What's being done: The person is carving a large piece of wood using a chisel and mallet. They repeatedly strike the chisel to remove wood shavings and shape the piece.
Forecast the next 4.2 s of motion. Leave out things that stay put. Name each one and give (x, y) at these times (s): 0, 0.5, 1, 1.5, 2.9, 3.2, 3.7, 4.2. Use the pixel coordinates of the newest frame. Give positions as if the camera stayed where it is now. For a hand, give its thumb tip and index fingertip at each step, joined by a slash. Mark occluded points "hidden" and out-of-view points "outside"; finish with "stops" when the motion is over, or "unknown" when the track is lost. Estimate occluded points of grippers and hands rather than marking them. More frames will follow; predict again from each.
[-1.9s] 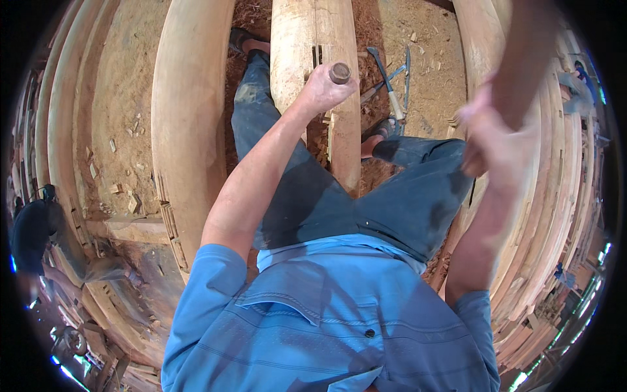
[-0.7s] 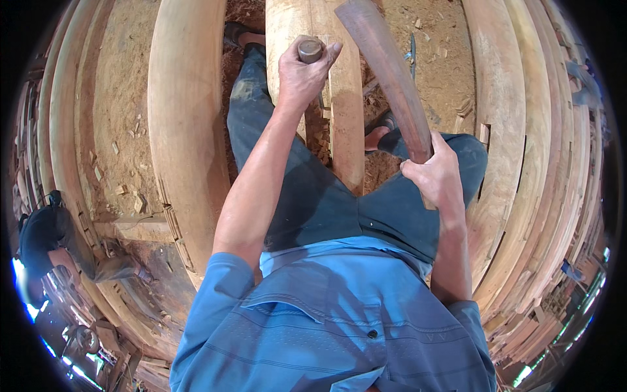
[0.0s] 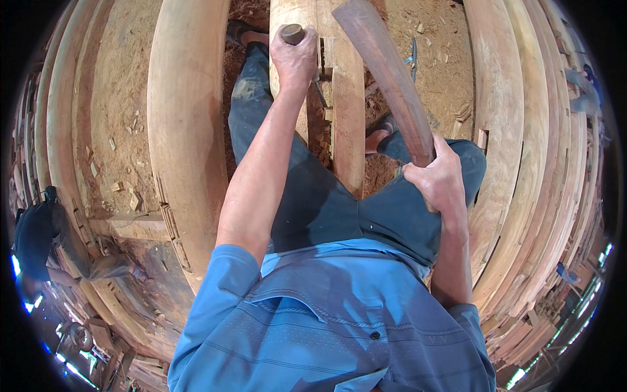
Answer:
wooden-handled chisel: (293, 36) (318, 43) (332, 54) (335, 39) (321, 39) (327, 40) (340, 40) (335, 188)
long curved wooden mallet: (392, 83) (406, 67) (356, 47) (456, 24) (544, 41) (354, 30) outside (396, 116)
left hand: (311, 27)/(301, 34) (335, 37)/(327, 41) (355, 49)/(349, 46) (354, 44)/(349, 47) (338, 43)/(334, 48) (343, 46)/(339, 47) (351, 44)/(346, 50) (348, 170)/(339, 174)
right hand: (410, 167)/(417, 140) (418, 152)/(427, 130) (420, 108)/(423, 86) (430, 55)/(435, 52) (515, 29)/(504, 17) (414, 78)/(413, 63) outside (413, 176)/(418, 162)

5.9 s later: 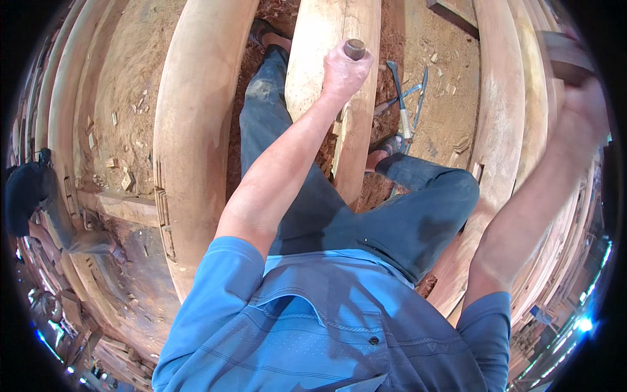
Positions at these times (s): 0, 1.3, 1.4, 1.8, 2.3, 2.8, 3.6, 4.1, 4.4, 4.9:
wooden-handled chisel: (354, 51) (373, 54) (375, 55) (376, 55) (370, 55) (297, 112) (368, 56) (359, 53) (364, 52) (358, 52)
long curved wooden mallet: (566, 57) (550, 69) (544, 74) (427, 73) (394, 53) (406, 146) (575, 112) (455, 65) (526, 54) (492, 65)
left hand: (369, 52)/(361, 52) (383, 60)/(377, 60) (387, 61)/(380, 59) (388, 64)/(381, 62) (379, 61)/(376, 63) (320, 97)/(312, 110) (376, 62)/(370, 66) (377, 60)/(371, 64) (380, 62)/(376, 64) (374, 62)/(367, 65)
right hand: (532, 38)/(523, 43) (521, 69)/(520, 75) (531, 40)/(529, 50) (447, 140)/(453, 120) (440, 111)/(444, 103) (400, 208)/(407, 199) (562, 78)/(554, 61) (459, 130)/(465, 116) (504, 52)/(502, 58) (469, 114)/(476, 106)

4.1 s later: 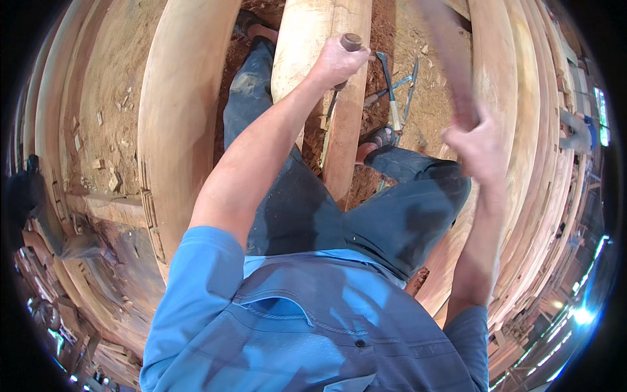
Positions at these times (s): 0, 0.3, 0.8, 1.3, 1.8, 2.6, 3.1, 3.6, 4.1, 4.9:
wooden-handled chisel: (350, 44) (354, 43) (349, 43) (339, 101) (308, 62) (355, 41) (364, 46) (371, 47) (364, 49) (313, 154)
long curved wooden mallet: (452, 59) (527, 51) (491, 61) (398, 56) (408, 118) (561, 127) (406, 67) (552, 50) (554, 92) (397, 146)
left hand: (368, 51)/(361, 55) (371, 54)/(366, 55) (364, 54)/(358, 57) (360, 108)/(352, 107) (329, 57)/(319, 68) (366, 52)/(362, 53) (373, 55)/(368, 59) (375, 54)/(370, 51) (375, 58)/(370, 56) (335, 142)/(325, 148)
right hand: (454, 125)/(460, 111) (504, 48)/(500, 53) (465, 110)/(472, 102) (419, 143)/(425, 124) (396, 192)/(406, 184) (538, 135)/(536, 127) (436, 140)/(444, 118) (500, 71)/(499, 59) (521, 108)/(522, 96) (387, 212)/(394, 201)

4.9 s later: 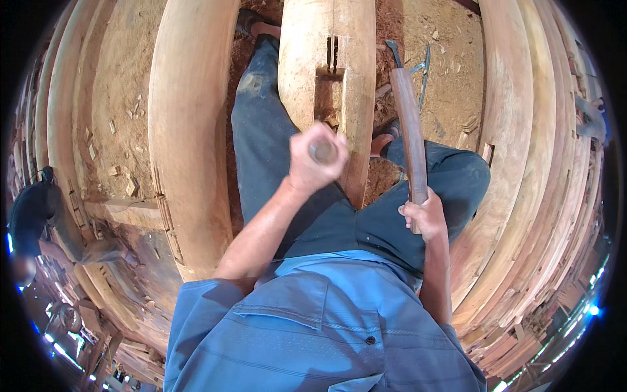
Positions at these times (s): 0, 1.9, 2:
wooden-handled chisel: (322, 151) (361, 48) (365, 49)
long curved wooden mallet: (411, 137) (395, 61) (402, 68)
left hand: (345, 137)/(334, 145) (379, 54)/(375, 52) (378, 56)/(375, 54)
right hand: (404, 207)/(411, 196) (436, 133)/(439, 112) (438, 138)/(442, 117)

